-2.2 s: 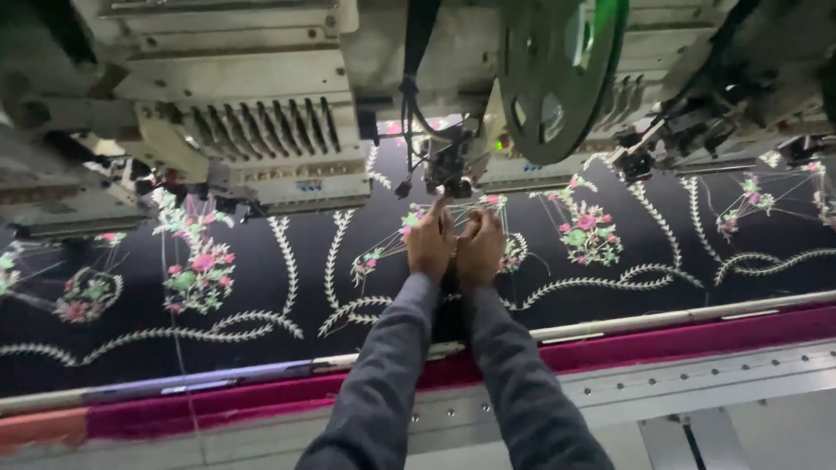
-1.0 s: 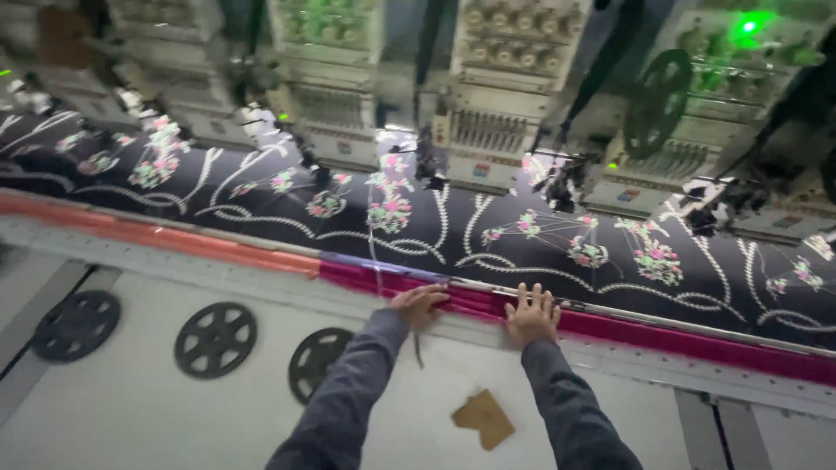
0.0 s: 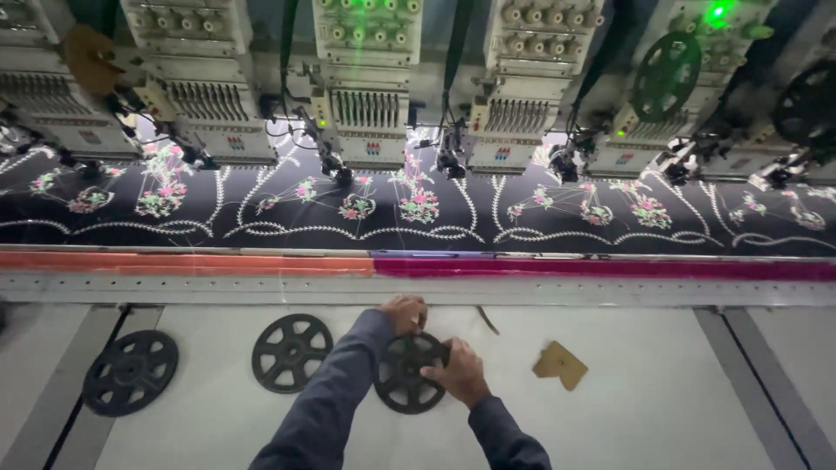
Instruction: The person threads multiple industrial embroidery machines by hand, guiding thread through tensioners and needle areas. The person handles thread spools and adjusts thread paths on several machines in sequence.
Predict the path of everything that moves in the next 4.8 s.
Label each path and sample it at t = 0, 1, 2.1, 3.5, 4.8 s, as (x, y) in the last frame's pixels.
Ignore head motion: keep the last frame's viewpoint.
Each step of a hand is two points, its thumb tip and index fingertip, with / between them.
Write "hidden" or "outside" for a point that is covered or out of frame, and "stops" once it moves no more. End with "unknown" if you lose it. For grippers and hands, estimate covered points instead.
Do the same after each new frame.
black spoked plastic reel: (411, 372) (595, 321) (547, 301) (520, 269) (478, 176)
left hand: (419, 331)/(422, 327) (429, 296)/(433, 294) (453, 285)/(459, 268) (452, 279)/(455, 273) (458, 204)/(461, 215)
right hand: (421, 371)/(443, 349) (537, 278)/(533, 268) (522, 276)/(533, 247) (511, 263)/(518, 232) (474, 201)/(471, 190)

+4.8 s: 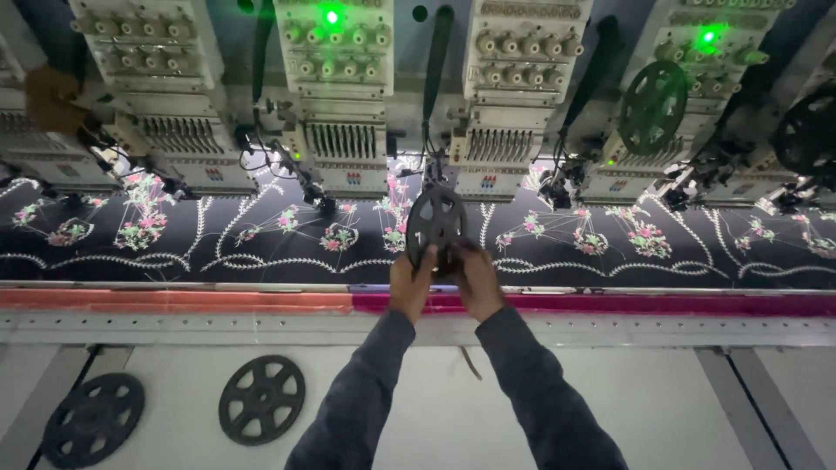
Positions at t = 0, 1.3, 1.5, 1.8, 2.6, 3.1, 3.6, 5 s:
black spoked plastic reel: (436, 231) (438, 106) (438, 110) (445, 104) (463, 107) stops
thin shiny white thread strip: hidden hidden hidden hidden hidden hidden (452, 187) (427, 222)
left hand: (430, 249)/(435, 259) (445, 106)/(441, 118) (417, 102)/(428, 108) (432, 114)/(433, 102) (453, 111)/(452, 111) (453, 111)/(447, 111) (453, 174)/(457, 173) (426, 219)/(428, 215)
right hand: (450, 243)/(448, 230) (446, 105)/(446, 104) (450, 108)/(457, 98) (432, 104)/(449, 70) (483, 87)/(480, 76) (467, 162)/(464, 158) (449, 183)/(447, 181) (430, 227)/(428, 223)

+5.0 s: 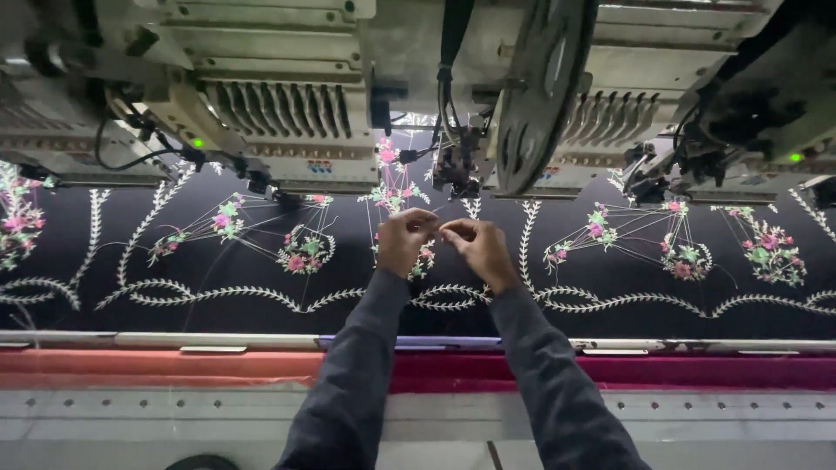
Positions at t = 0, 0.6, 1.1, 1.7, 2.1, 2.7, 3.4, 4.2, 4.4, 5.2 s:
thin shiny white thread strip: (438, 227) (438, 196) (439, 191) (445, 188) stops
left hand: (437, 223)/(439, 216) (427, 185)/(426, 184) (422, 184)/(422, 185) (430, 185)/(424, 187) stops
right hand: (442, 235)/(439, 228) (455, 217)/(452, 215) stops

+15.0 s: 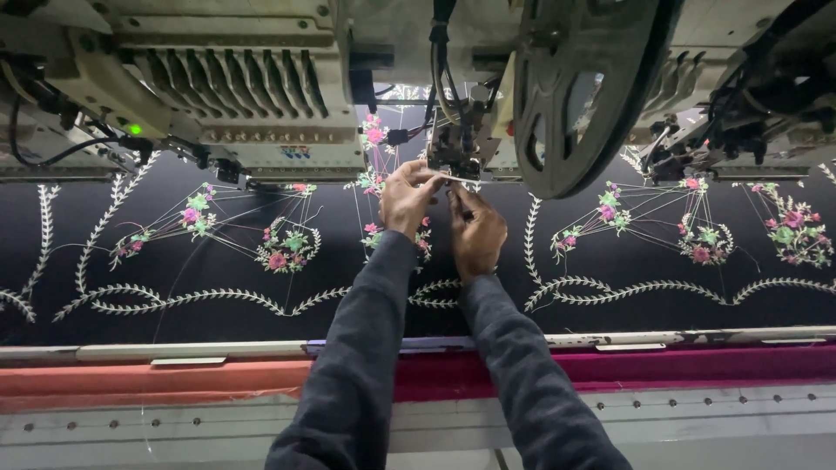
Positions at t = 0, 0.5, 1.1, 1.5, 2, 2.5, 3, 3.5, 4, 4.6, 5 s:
left hand: (446, 178)/(433, 163) (444, 177)/(428, 164) (443, 177)/(426, 160) (442, 177)/(427, 161) (443, 179)/(428, 162) (443, 178)/(429, 162) (444, 178)/(428, 162) (449, 183)/(432, 171) (444, 186)/(428, 168) (448, 198)/(446, 193) (452, 195)/(453, 173)
right hand: (450, 192)/(450, 181) (449, 194)/(451, 183) (451, 191)/(453, 183) (451, 187)/(458, 186) (445, 190)/(453, 183) (442, 194)/(454, 175) (452, 196)/(460, 185) (448, 185)/(454, 180) (448, 184)/(453, 183) (466, 190)/(467, 180) (471, 191)/(473, 180)

